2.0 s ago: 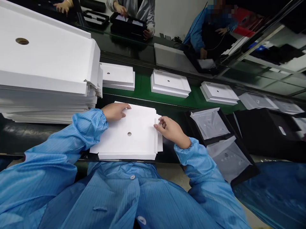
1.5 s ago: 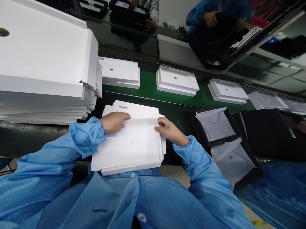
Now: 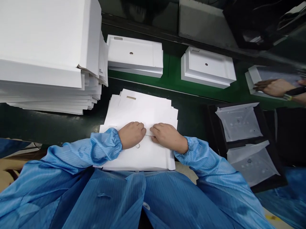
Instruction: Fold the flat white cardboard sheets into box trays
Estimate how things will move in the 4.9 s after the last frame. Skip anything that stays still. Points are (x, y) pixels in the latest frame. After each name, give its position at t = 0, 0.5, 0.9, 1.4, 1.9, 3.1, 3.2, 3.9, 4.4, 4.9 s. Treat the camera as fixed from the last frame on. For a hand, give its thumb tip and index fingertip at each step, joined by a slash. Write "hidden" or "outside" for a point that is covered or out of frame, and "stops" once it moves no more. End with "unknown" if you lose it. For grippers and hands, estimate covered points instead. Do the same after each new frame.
left hand: (141, 132)/(141, 133) (142, 127)/(145, 122) (144, 129)/(142, 123) (141, 129)/(142, 122) (137, 128)/(141, 122) (121, 125)/(125, 116) (121, 126)/(125, 118) (123, 128)/(124, 121) (123, 128)/(124, 124) (124, 127)/(122, 127)
right hand: (152, 136)/(153, 133) (152, 128)/(149, 122) (151, 131)/(149, 123) (156, 131)/(155, 125) (161, 130)/(159, 124) (132, 130)/(132, 118) (131, 129)/(131, 120) (127, 130)/(131, 124) (128, 129)/(132, 127) (130, 129)/(134, 129)

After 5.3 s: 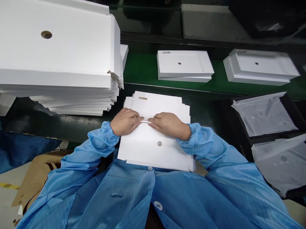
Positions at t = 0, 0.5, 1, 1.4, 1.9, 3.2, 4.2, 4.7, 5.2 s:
white cardboard tray sheet with round hole: (159, 143) (172, 127) (160, 123) (155, 128) (155, 128) (155, 138) stops
left hand: (140, 122)/(143, 118) (140, 118)/(137, 111) (151, 93)/(149, 80) (148, 102)/(146, 93) (146, 102)/(144, 99) (150, 125)/(150, 115) (149, 117)/(152, 108) (150, 113)/(151, 109) (148, 111)/(149, 108)
right hand: (150, 124)/(149, 121) (180, 103)/(178, 98) (182, 107)/(181, 106) (172, 102)/(172, 93) (172, 104)/(171, 97) (158, 127)/(159, 116) (157, 116)/(157, 109) (158, 115)/(159, 111) (166, 113)/(162, 109)

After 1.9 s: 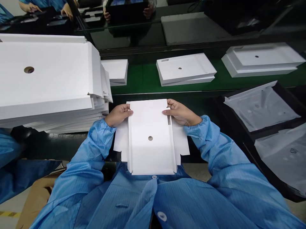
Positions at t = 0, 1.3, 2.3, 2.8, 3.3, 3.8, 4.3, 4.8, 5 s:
white cardboard tray sheet with round hole: (150, 138) (152, 148) stops
left hand: (136, 113)/(136, 110) (146, 135)/(145, 124) (144, 126)/(146, 117) (144, 123)/(145, 118) (142, 121)/(143, 118) (140, 122)/(143, 119) (139, 120)/(139, 117) (138, 122)/(139, 122) (138, 122)/(139, 122)
right hand: (163, 112)/(162, 105) (154, 136)/(154, 124) (151, 124)/(150, 117) (152, 123)/(153, 119) (159, 120)/(156, 117) (162, 121)/(159, 119) (166, 120)/(165, 120) (165, 124)/(163, 123) (166, 124)/(163, 122)

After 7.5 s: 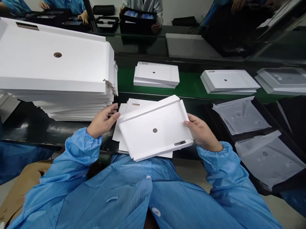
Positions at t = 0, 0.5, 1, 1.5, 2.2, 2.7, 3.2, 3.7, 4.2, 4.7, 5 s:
white cardboard tray sheet with round hole: (155, 130) (160, 134) (149, 136) (102, 64) (51, 54) (60, 50) stops
flat white die-cut cardboard sheet: hidden hidden hidden (147, 130) (147, 130) (147, 130) (148, 130) (147, 129) (148, 133) (148, 138) (148, 138)
left hand: (120, 113)/(118, 104) (126, 129)/(125, 115) (132, 127)/(133, 121) (48, 99)/(61, 90) (49, 77)/(57, 92) (130, 124)/(126, 130) (140, 119)/(141, 109) (140, 116)/(140, 107) (136, 115)/(138, 117) (142, 134)/(143, 122) (145, 128)/(144, 123)
right hand: (183, 120)/(178, 113) (189, 122)/(182, 115) (179, 111)/(165, 105) (178, 101)/(170, 102) (162, 116)/(159, 119) (163, 115)/(159, 114) (156, 118)/(158, 110) (156, 117)/(159, 109) (159, 118)/(160, 117) (153, 136)/(155, 122) (152, 127)/(153, 123)

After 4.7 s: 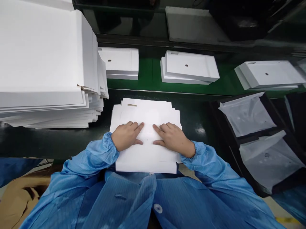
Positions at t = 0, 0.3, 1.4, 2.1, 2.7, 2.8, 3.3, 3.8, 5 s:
left hand: (141, 142)/(141, 126) (143, 134)/(142, 127) (142, 123)/(145, 118) (143, 124)/(143, 120) (140, 125)/(144, 117) (141, 125)/(144, 118) (155, 129)/(156, 125) (158, 127)/(157, 124) (159, 127)/(157, 126)
right hand: (153, 144)/(154, 126) (152, 133)/(153, 127) (151, 124)/(151, 119) (152, 126)/(152, 121) (162, 127)/(158, 120) (162, 127)/(157, 121) (160, 129)/(157, 122) (168, 129)/(165, 122) (171, 131)/(168, 122)

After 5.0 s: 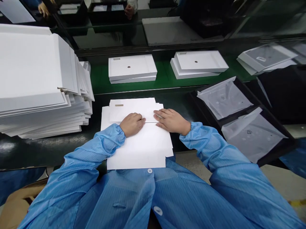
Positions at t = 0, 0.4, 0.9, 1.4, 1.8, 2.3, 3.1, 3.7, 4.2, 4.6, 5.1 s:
flat white die-cut cardboard sheet: (138, 138) (137, 137) (137, 142) (136, 142) (136, 142) (137, 143) (136, 141) (136, 142) (137, 144) (131, 140) (132, 139)
left hand: (145, 122)/(144, 122) (143, 124)/(144, 121) (117, 129)/(118, 122) (118, 129)/(118, 122) (118, 129)/(118, 123) (118, 130)/(118, 124) (116, 127)/(118, 124) (114, 126)/(117, 126) (112, 128)/(116, 128) (106, 125)/(110, 126) (130, 122)/(131, 121)
right hand: (157, 124)/(154, 117) (157, 126)/(154, 116) (134, 132)/(132, 118) (117, 134)/(117, 119) (117, 134)/(117, 121) (117, 134)/(117, 122) (124, 129)/(124, 123) (120, 126)/(121, 127) (120, 128)/(125, 128) (150, 122)/(148, 120) (149, 119)/(148, 120)

